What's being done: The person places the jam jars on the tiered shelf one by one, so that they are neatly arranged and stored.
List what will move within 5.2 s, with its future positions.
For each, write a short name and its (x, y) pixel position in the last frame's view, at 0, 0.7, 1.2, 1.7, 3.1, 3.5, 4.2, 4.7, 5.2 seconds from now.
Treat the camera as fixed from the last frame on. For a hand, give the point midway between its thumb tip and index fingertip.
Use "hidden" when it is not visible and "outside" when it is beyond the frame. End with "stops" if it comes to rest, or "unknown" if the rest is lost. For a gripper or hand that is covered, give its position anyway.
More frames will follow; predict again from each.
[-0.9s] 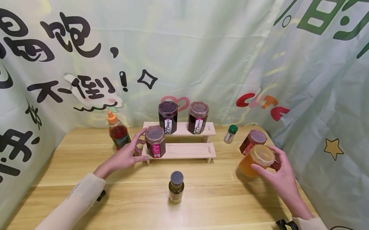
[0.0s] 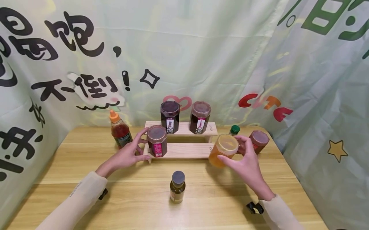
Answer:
yellow jam jar: (223, 151) (198, 148) (190, 146) (185, 143) stops
right hand: (231, 147) (203, 144) (195, 143) (191, 141) (193, 142) (198, 144) (218, 146) (245, 144) (267, 140)

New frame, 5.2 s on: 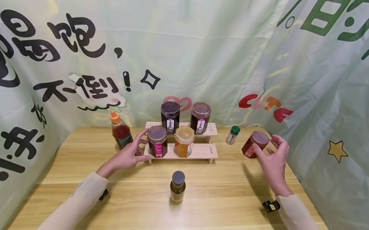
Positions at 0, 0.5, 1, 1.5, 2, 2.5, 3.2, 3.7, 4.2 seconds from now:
red jam jar with red label: (255, 144) (255, 144) (255, 145) (256, 146) (253, 153) (246, 153) (223, 148) (216, 146) (214, 144)
right hand: (267, 140) (266, 139) (263, 140) (264, 141) (262, 147) (255, 149) (231, 145) (222, 143) (219, 141)

